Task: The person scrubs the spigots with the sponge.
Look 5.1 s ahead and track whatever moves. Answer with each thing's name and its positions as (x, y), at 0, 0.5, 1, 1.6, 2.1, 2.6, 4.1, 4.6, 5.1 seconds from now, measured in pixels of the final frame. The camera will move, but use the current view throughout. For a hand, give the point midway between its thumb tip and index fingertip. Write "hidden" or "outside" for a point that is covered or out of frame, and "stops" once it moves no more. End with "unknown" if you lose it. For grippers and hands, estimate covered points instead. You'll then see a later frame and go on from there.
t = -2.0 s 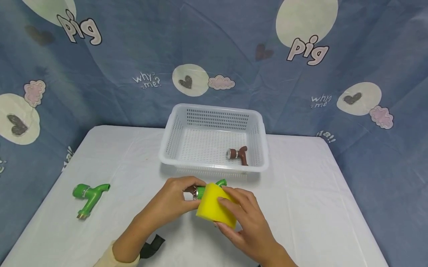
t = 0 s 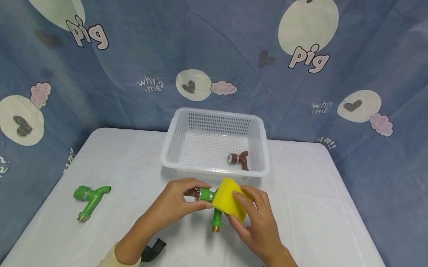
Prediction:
yellow sponge: (229, 198) (230, 196) (225, 206) (233, 198) (231, 199) (237, 197) (223, 206) (239, 194) (230, 200)
right hand: (225, 203) (226, 200) (222, 209) (227, 203) (226, 203) (232, 201) (218, 211) (231, 198) (223, 206)

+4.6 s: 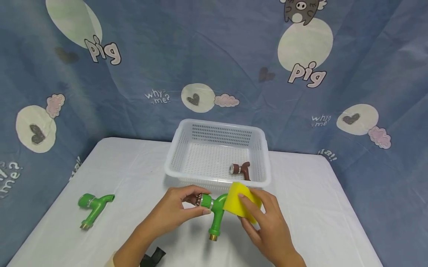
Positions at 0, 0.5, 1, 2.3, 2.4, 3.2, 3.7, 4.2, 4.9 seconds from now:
yellow sponge: (241, 201) (233, 207) (227, 207) (240, 202) (235, 206) (232, 206) (244, 196) (233, 208) (237, 209)
green spigot: (216, 205) (214, 204) (209, 202) (216, 202) (216, 202) (213, 200) (219, 204) (217, 199) (216, 196)
left hand: (204, 202) (206, 201) (204, 201) (204, 196) (204, 197) (206, 198) (205, 199) (204, 195) (199, 191)
right hand: (233, 205) (225, 212) (221, 212) (233, 205) (229, 210) (225, 209) (237, 200) (229, 213) (234, 214)

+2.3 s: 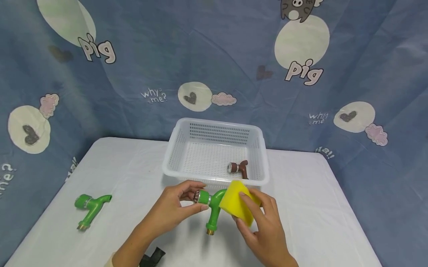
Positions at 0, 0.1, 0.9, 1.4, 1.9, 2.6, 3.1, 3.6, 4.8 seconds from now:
yellow sponge: (237, 201) (232, 205) (229, 205) (241, 195) (230, 207) (234, 208) (232, 210) (237, 205) (233, 207)
green spigot: (214, 202) (213, 201) (211, 199) (217, 203) (214, 198) (213, 195) (214, 198) (215, 196) (215, 193)
right hand: (231, 204) (226, 209) (222, 209) (234, 199) (226, 212) (231, 213) (228, 212) (232, 208) (227, 210)

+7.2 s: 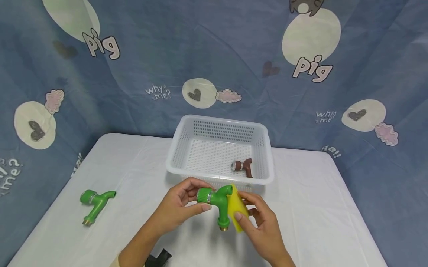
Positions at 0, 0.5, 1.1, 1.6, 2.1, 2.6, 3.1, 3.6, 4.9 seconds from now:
yellow sponge: (237, 208) (238, 206) (228, 200) (233, 200) (234, 199) (232, 201) (237, 199) (228, 207) (229, 211)
green spigot: (219, 200) (217, 198) (212, 194) (213, 193) stops
left hand: (204, 196) (204, 194) (207, 197) (205, 198) (208, 206) (209, 203) (206, 204) (212, 201) (211, 200)
right hand: (230, 202) (235, 201) (223, 205) (227, 207) (229, 205) (228, 209) (231, 204) (225, 213) (224, 216)

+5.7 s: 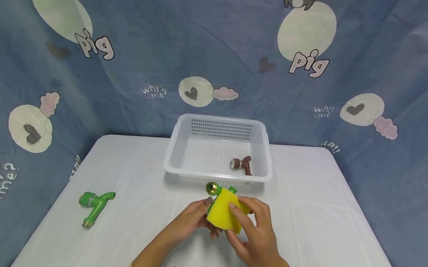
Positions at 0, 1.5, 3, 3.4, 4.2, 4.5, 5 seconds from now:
yellow sponge: (226, 211) (235, 205) (227, 211) (242, 203) (261, 202) stops
green spigot: (215, 193) (219, 197) (219, 194) (222, 199) (219, 145) (219, 153) (219, 160)
left hand: (213, 205) (209, 207) (214, 202) (213, 205) (204, 146) (206, 152) (206, 160)
right hand: (223, 216) (235, 206) (227, 213) (240, 205) (258, 205) stops

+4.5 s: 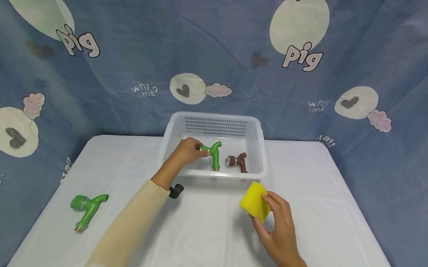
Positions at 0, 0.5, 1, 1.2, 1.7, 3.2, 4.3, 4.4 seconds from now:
yellow sponge: (255, 201) (256, 201) (256, 203) (255, 202) (254, 204) (237, 211) (223, 214) (225, 212)
green spigot: (91, 206) (91, 206) (91, 206) (91, 206) hidden (141, 205) (204, 214) (205, 213)
left hand: (200, 150) (201, 158) (199, 152) (189, 144) (116, 163) (129, 207) (193, 215) (192, 214)
right hand: (252, 204) (252, 204) (252, 205) (251, 206) (251, 207) (233, 214) (215, 216) (218, 214)

